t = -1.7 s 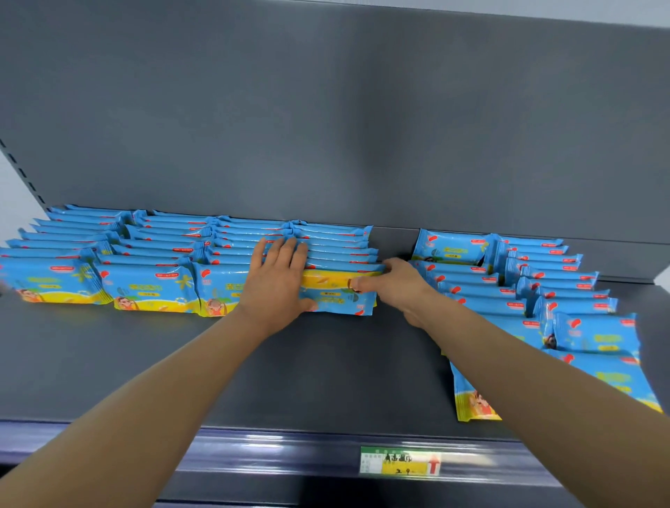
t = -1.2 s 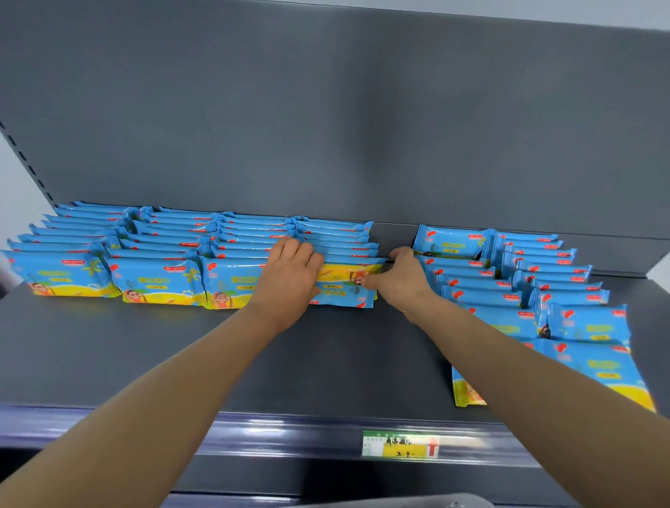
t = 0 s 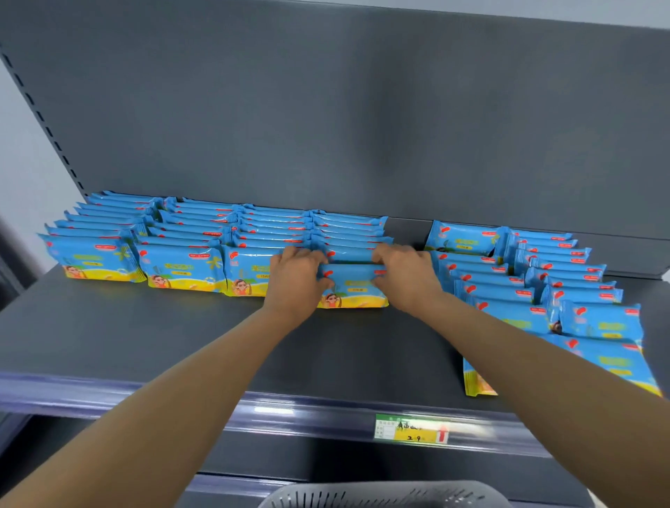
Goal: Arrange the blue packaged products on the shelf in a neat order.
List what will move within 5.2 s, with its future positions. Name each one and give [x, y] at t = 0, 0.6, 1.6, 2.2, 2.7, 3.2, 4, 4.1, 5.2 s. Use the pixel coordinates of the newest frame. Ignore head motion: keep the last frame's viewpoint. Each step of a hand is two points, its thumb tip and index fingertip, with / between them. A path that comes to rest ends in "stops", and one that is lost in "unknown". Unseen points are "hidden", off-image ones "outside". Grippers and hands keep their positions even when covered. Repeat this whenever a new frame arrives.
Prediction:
row of blue wipes packets: [490, 291] [490, 291] [490, 291] [488, 306] [479, 292] [472, 295] [466, 278] [465, 274] [428, 263]
left hand: [333, 273]/[325, 255] [338, 268]/[327, 233] [500, 354]/[488, 308] [510, 371]/[486, 322] [496, 342]/[491, 276] [498, 338]/[486, 273] [475, 296]/[464, 256] [474, 291]/[462, 252] [447, 272]/[421, 225]
right hand: [375, 272]/[376, 256] [382, 281]/[396, 279] [519, 293]/[511, 266] [535, 297]/[523, 274] [489, 249]/[484, 250] [447, 261]/[462, 268] [457, 245]/[457, 231] [459, 241]/[459, 228] [460, 220]/[461, 224]

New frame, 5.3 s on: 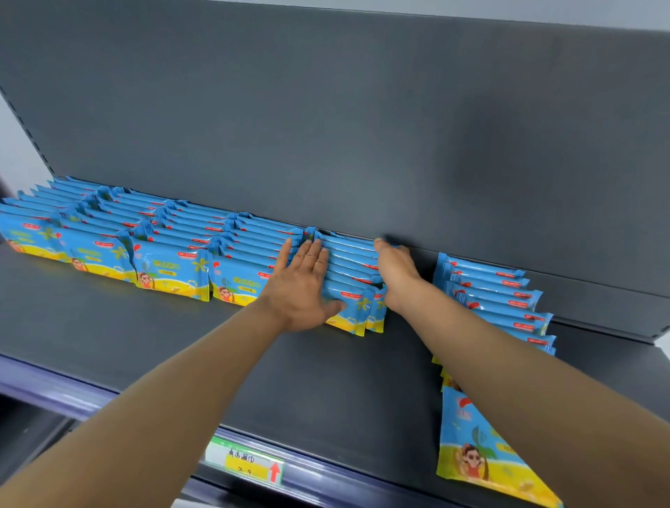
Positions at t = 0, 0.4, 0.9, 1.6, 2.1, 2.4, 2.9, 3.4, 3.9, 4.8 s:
row of blue wipes packets: [492, 314] [492, 314] [492, 314] [492, 314] [492, 314] [492, 314] [492, 314] [505, 351] [498, 326] [452, 313]
blue and yellow wipes packet: [490, 448] [490, 448] [490, 448] [490, 448] [490, 448] [490, 448] [490, 448] [502, 428] [496, 371] [445, 355]
left hand: [347, 297]/[327, 240] [347, 296]/[337, 242] [348, 304]/[333, 241] [345, 307]/[336, 242] [345, 306]/[338, 244] [344, 307]/[341, 246] [465, 376]/[474, 319] [497, 431]/[512, 343] [486, 370]/[487, 312] [448, 354]/[439, 289]
right hand: [378, 239]/[387, 248] [385, 239]/[390, 241] [390, 258]/[386, 252] [402, 269]/[388, 266] [400, 266]/[389, 257] [402, 267]/[389, 252] [524, 321]/[510, 297] [539, 309]/[539, 301] [511, 276]/[498, 290] [483, 273]/[472, 284]

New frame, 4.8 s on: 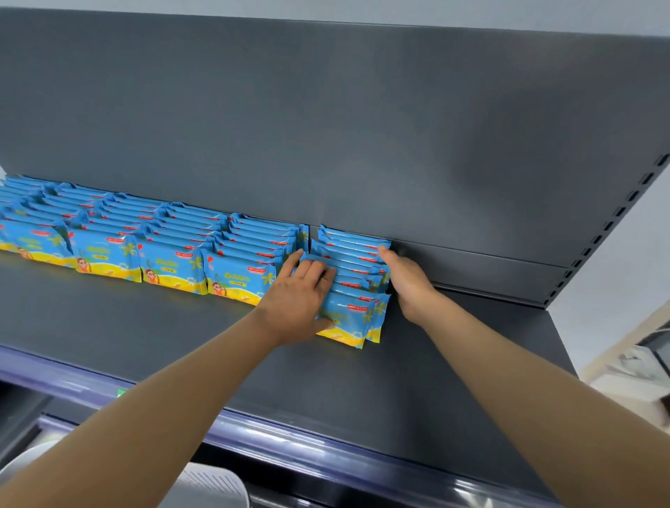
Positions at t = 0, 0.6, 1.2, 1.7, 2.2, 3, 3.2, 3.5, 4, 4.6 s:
row of blue wipes packets: [350, 283] [349, 280] [347, 281] [343, 279] [343, 279] [335, 275] [333, 272] [327, 273] [335, 273] [334, 277]
blue and yellow wipes packet: [337, 318] [333, 316] [332, 316] [330, 316] [331, 316] [326, 314] [325, 314] [309, 319] [235, 291] [246, 288]
left hand: [338, 317]/[334, 261] [332, 319]/[336, 256] [330, 321]/[337, 257] [330, 320]/[335, 256] [329, 318]/[331, 255] [312, 313]/[314, 267] [306, 309]/[309, 277] [283, 310]/[283, 296] [207, 282]/[209, 265] [238, 287]/[228, 255]
right hand: [378, 247]/[379, 259] [382, 236]/[363, 253] [392, 237]/[371, 249] [381, 240]/[361, 247] [374, 273]/[369, 271] [369, 254]/[358, 253] [357, 255]/[348, 250] [344, 254]/[337, 246] [305, 287]/[304, 262] [317, 285]/[314, 262]

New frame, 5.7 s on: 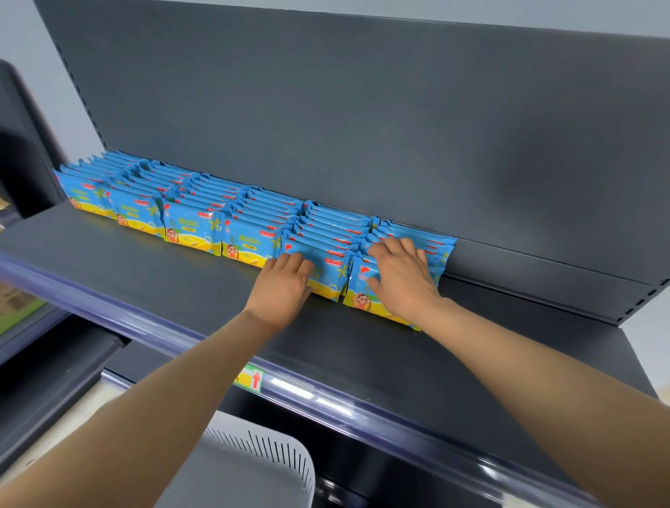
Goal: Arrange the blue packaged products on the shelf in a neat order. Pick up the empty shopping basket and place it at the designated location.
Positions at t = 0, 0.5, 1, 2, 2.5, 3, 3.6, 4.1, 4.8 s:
gray plastic basket: [230, 473] [230, 473] [230, 473] [230, 473] [230, 473] [230, 473] [230, 473] [230, 473] outside
left hand: [310, 283]/[307, 266] [316, 274]/[310, 249] [367, 288]/[371, 247] [384, 293]/[400, 248] [375, 295]/[397, 245] [324, 291]/[328, 248] [115, 351]/[94, 296] [81, 451]/[68, 411] [103, 425]/[81, 455]
right hand: [369, 271]/[369, 246] [387, 279]/[396, 252] [428, 241]/[442, 232] [440, 246]/[431, 246] [416, 271]/[431, 243] [387, 262]/[396, 227] [230, 355]/[258, 306] [258, 482]/[290, 439] outside

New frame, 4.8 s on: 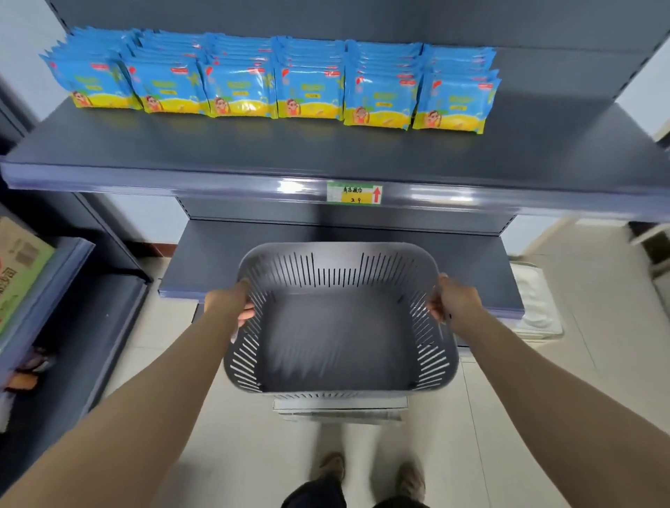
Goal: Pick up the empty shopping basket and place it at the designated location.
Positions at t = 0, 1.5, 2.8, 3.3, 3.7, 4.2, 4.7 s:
gray plastic basket: [339, 325] outside hidden hidden hidden hidden outside
left hand: [247, 278]/[246, 299] outside unknown
right hand: [442, 275]/[433, 296] outside unknown

